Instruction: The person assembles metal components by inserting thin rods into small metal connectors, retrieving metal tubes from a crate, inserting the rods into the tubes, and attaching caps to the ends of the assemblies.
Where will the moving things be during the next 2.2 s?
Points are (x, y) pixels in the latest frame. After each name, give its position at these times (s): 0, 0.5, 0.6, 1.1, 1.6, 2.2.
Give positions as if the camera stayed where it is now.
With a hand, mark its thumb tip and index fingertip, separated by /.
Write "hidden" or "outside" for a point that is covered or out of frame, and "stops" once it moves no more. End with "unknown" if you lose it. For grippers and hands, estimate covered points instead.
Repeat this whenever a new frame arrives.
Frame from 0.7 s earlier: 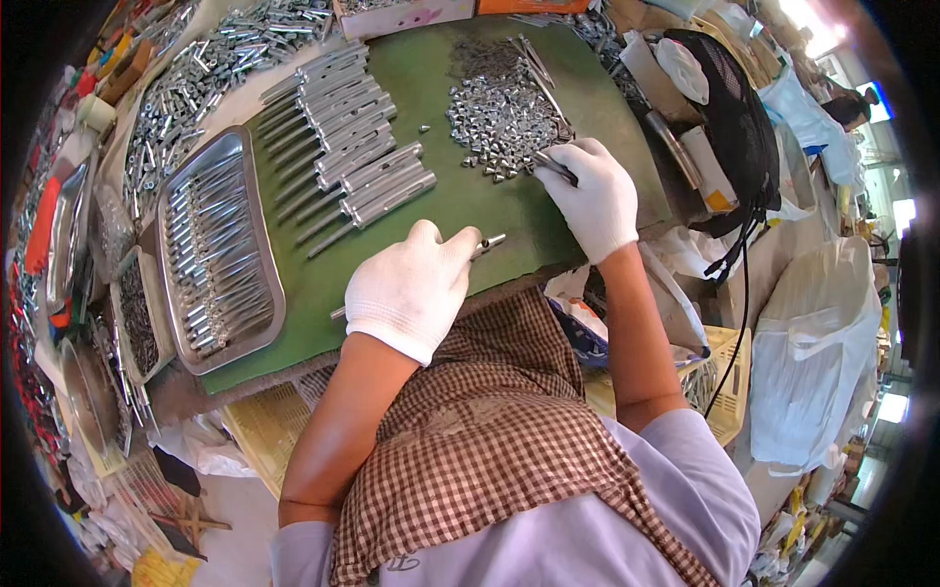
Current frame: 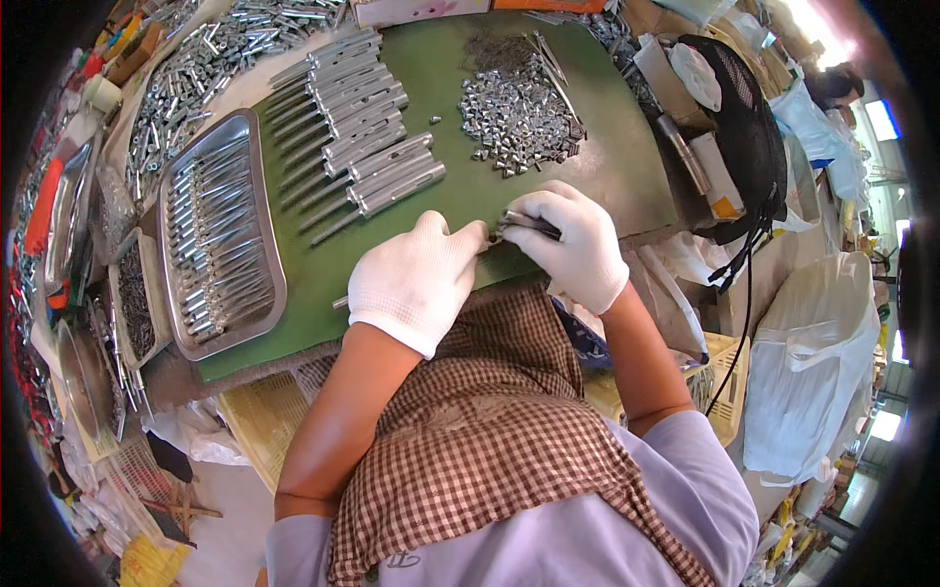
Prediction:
metal tube assembly with rod: (441, 258) (430, 263) (430, 262) (429, 264) (428, 255) (389, 191)
slim dark metal hand tool: (530, 223) (511, 237) (513, 233) (551, 183) (550, 184) (518, 213)
left hand: (464, 258)/(467, 242) (466, 259)/(469, 240) (465, 263)/(470, 241) (465, 264)/(470, 242) (462, 257)/(450, 243) (405, 225)/(393, 194)
right hand: (516, 229)/(520, 212) (503, 244)/(508, 229) (503, 244)/(514, 228) (581, 149)/(543, 209) (576, 150)/(547, 203) (521, 172)/(481, 170)

